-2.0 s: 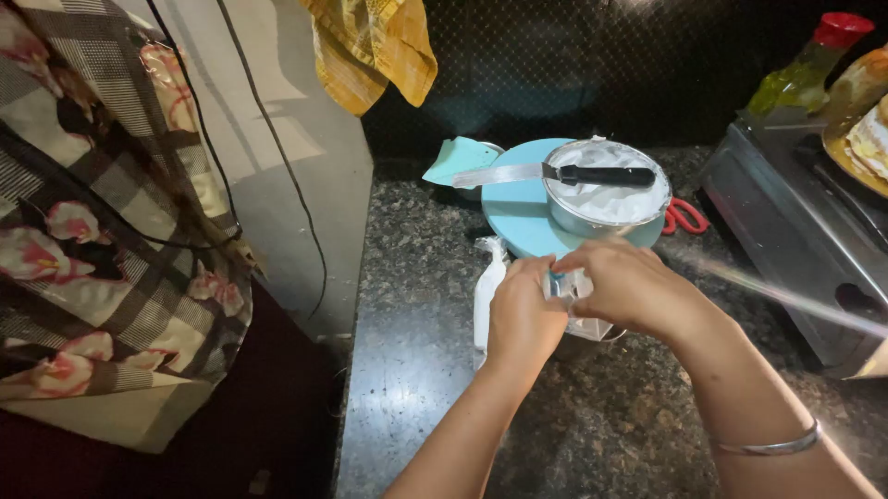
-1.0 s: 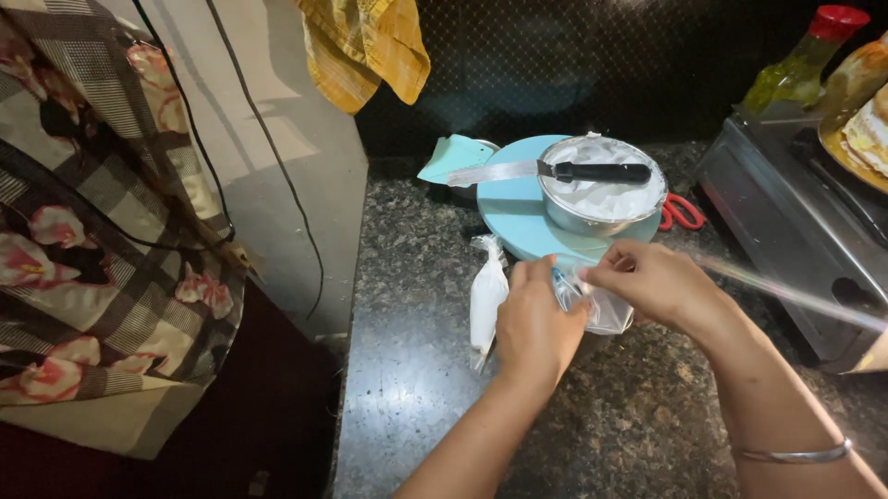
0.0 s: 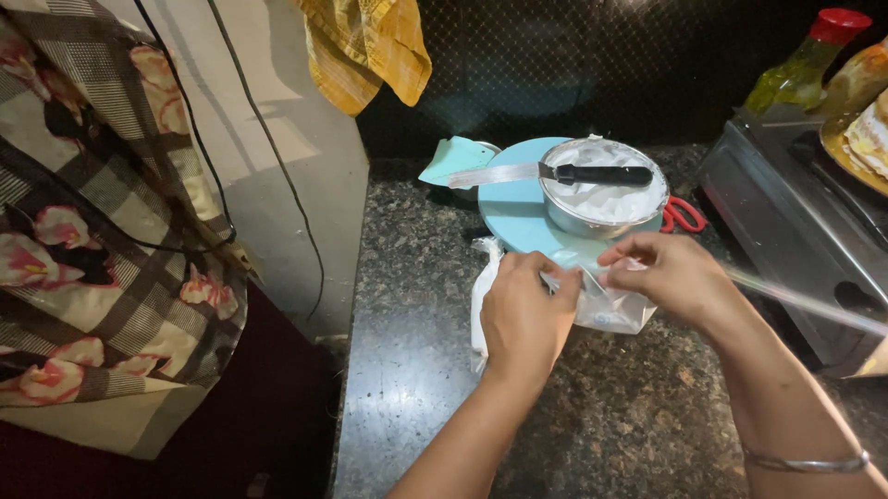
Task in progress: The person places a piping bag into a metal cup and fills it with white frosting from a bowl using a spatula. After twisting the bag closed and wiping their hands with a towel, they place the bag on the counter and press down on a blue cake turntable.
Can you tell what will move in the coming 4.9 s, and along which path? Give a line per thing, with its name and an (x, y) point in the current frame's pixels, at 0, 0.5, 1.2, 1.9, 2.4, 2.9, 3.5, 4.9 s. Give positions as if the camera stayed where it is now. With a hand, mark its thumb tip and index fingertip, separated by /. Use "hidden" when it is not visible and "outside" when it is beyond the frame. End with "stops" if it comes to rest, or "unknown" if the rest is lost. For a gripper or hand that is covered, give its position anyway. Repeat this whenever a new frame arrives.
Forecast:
clear plastic piping bag: (604, 298) (605, 292) (614, 293) (581, 292) (585, 305) (573, 300) (572, 289) (585, 298)
metal cup: (597, 309) (597, 309) (597, 309) (585, 309) stops
left hand: (576, 273)/(554, 278) (579, 278)/(560, 286) (598, 318)/(564, 266) (598, 318)/(580, 264) (586, 350)/(571, 268) (565, 317)/(554, 258) (568, 290)/(567, 272) (544, 286)/(538, 264)
right hand: (607, 279)/(608, 262) (616, 265)/(597, 256) (631, 256)/(613, 237) (598, 302)/(587, 283) (602, 298)/(606, 293) (591, 311)/(599, 307) (574, 305)/(581, 299) (599, 299)/(596, 251)

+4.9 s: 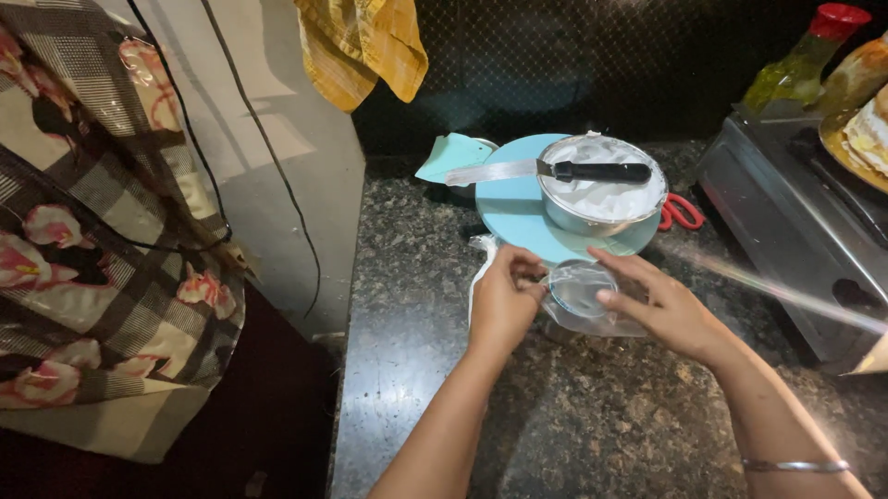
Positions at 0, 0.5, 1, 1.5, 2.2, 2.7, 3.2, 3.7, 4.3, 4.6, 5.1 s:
clear plastic piping bag: (583, 297) (583, 297) (579, 297) (579, 298) (580, 298) (581, 297) (581, 293) (585, 280) (583, 271) stops
metal cup: (579, 301) (579, 301) (579, 301) (579, 301) (579, 301) (579, 301) (574, 300) (576, 284) (576, 277) (589, 271) (591, 271)
left hand: (541, 285)/(535, 263) (543, 280)/(529, 271) (537, 279)/(545, 268) (528, 292)/(538, 278) (552, 310)/(540, 287) (542, 300)/(537, 284) (611, 331)/(570, 248) (593, 321)/(563, 268) (614, 331)/(547, 240) (614, 315)/(572, 251) (609, 315)/(565, 262)
right hand: (597, 297)/(594, 249) (627, 280)/(619, 273) (616, 266)/(609, 257) (605, 285)/(597, 267) (603, 287)/(590, 267) (602, 280)/(595, 270) (585, 262)/(578, 240) (536, 303)/(594, 348) (522, 319)/(579, 318) (525, 320)/(572, 304) (540, 317)/(601, 322)

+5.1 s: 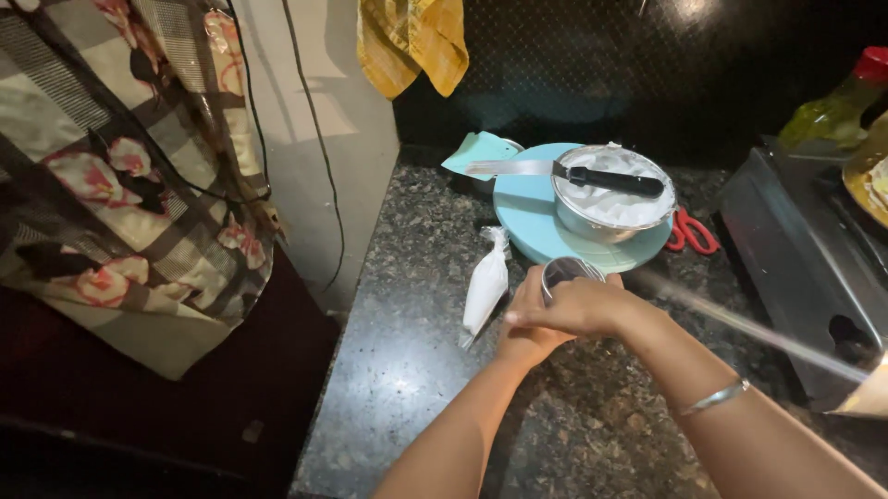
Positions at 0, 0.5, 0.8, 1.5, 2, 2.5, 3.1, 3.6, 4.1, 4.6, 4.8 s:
clear plastic piping bag: (570, 274) (571, 292) (569, 292) (579, 289) (581, 304) stops
metal cup: (569, 279) (565, 293) (564, 293) (572, 288) (578, 302) stops
black-handled offset spatula: (565, 172) (565, 172) (565, 172) (551, 165) (587, 103) (641, 92) (669, 71) (633, 70) (564, 84) (557, 106) (539, 108)
steel bowl of white frosting: (613, 195) (613, 195) (613, 195) (613, 195) (613, 195) (613, 195) (595, 189) (605, 192) stops
left hand: (585, 326)/(551, 268) (590, 331)/(539, 271) (601, 336)/(523, 239) (587, 324)/(548, 267) (581, 305)/(519, 236) (555, 196)/(539, 225) (539, 186)/(538, 196) (617, 122)/(614, 133) (589, 106)/(584, 124) (582, 110)/(587, 119) (561, 102)/(569, 111)
right hand: (514, 316)/(575, 332) (581, 260)/(590, 244) (617, 201)/(624, 189) (582, 185)/(579, 157) (609, 139)/(614, 112) (658, 109)/(625, 122) (662, 93)/(639, 87) (641, 79)/(615, 95) (676, 83)/(612, 92) (682, 123)/(618, 105) (688, 128)/(595, 168)

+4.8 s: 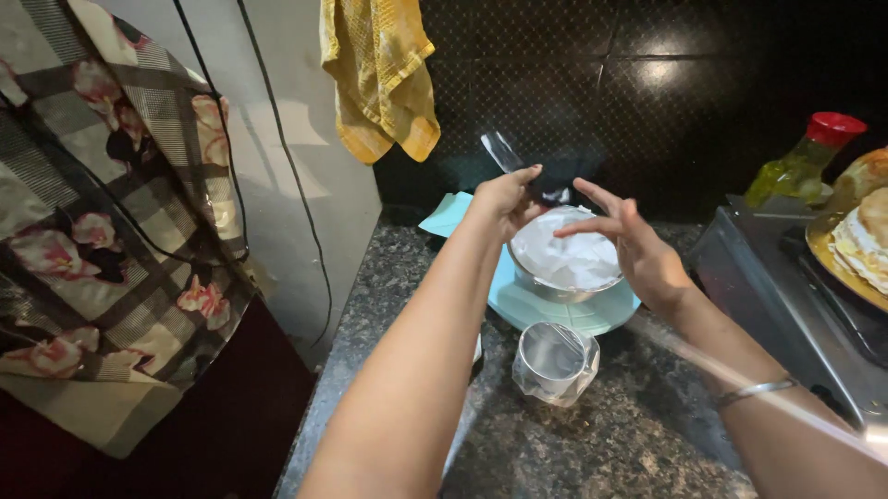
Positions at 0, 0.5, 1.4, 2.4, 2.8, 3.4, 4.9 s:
black-handled offset spatula: (518, 172) (491, 178) (487, 198) (581, 156) (611, 173) (641, 191) (615, 232)
steel bowl of white frosting: (569, 254) (569, 254) (569, 254) (569, 254) (572, 251) (530, 233) (530, 239)
left hand: (538, 167)/(546, 174) (517, 200)/(513, 220) (512, 218)/(511, 234) (584, 204)/(561, 218) (525, 242)/(516, 263) (485, 210)/(481, 214) (475, 235)/(476, 239)
right hand: (638, 198)/(564, 230) (612, 210)/(612, 206) (615, 277)/(620, 236) (591, 173)/(582, 178) (624, 171)/(602, 180) (663, 202)/(645, 176) (644, 256)/(629, 241)

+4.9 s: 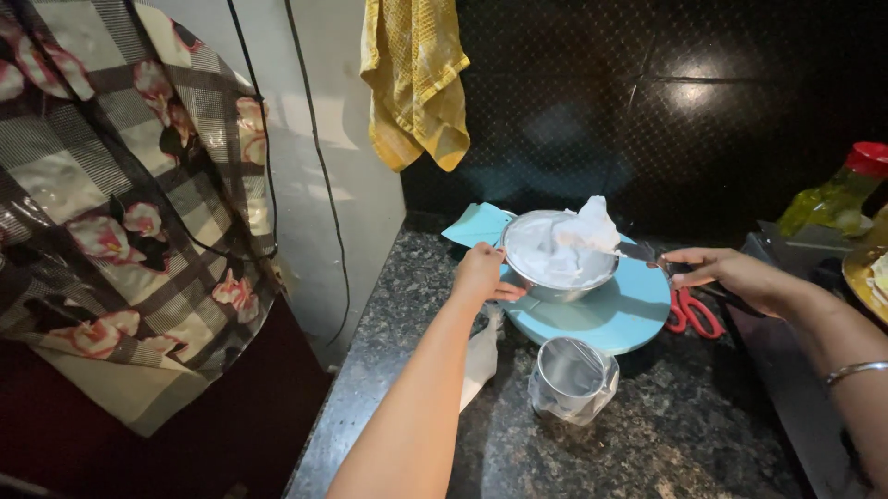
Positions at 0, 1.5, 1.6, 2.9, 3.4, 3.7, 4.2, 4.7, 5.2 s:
clear plastic piping bag: (573, 380) (573, 380) (573, 380) (573, 380) (573, 380) (573, 380) (583, 378) (544, 317) (555, 316)
metal cup: (569, 378) (569, 378) (569, 378) (569, 378) (569, 378) (569, 378) (576, 376) (544, 326) (554, 323)
black-handled offset spatula: (647, 254) (616, 260) (617, 265) (635, 267) (655, 257) (672, 255) (689, 284) (704, 301) (699, 308)
left hand: (503, 247)/(504, 252) (497, 237)/(509, 246) (494, 235)/(506, 246) (481, 236)/(501, 254) (468, 240)/(500, 287) (532, 315)/(541, 316) (578, 420)/(574, 337) (555, 361)/(534, 287) (571, 356)/(545, 278)
right hand: (675, 280)/(659, 263) (654, 269)/(615, 253) (653, 276)/(610, 256) (652, 270)/(633, 272) (681, 264)/(654, 269) (697, 260)/(677, 266) (718, 286)/(705, 298) (728, 301)/(728, 316) (723, 309)/(715, 321)

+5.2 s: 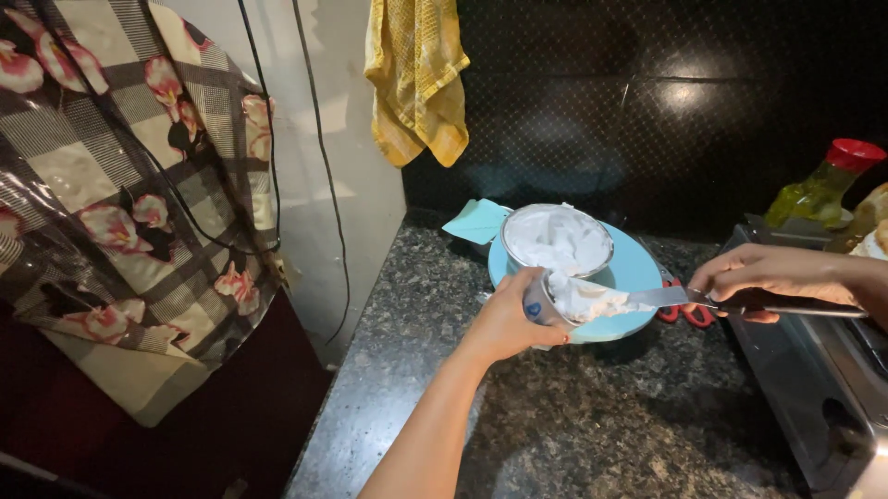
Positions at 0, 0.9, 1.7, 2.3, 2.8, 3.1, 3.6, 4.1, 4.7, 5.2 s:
clear plastic piping bag: (548, 305) (571, 299) (565, 289) (558, 287) (551, 285) (547, 284) (549, 292) (563, 292) (542, 291) (542, 289)
metal cup: (547, 312) (569, 306) (561, 305) (552, 306) (549, 314) (548, 316) (545, 314) (557, 313) (537, 317) (536, 309)
black-handled offset spatula: (684, 297) (663, 285) (719, 254) (720, 239) (667, 247) (644, 276) (680, 260) (646, 298) stops
left hand: (563, 341)/(539, 269) (600, 337)/(571, 267) (595, 319)/(548, 262) (587, 311)/(534, 267) (586, 302)/(545, 266) (574, 292)/(543, 272) (575, 315)/(542, 268) (587, 321)/(555, 273) (567, 312)/(530, 288) (567, 314)/(527, 268)
right hand: (706, 296)/(699, 309) (667, 285)/(658, 279) (758, 248)/(744, 262) (747, 240)/(733, 252) (719, 269)/(671, 244) (710, 291)/(647, 273) (715, 286)/(693, 263) (672, 323)/(644, 300) (710, 334)/(654, 313) (710, 336)/(649, 315)

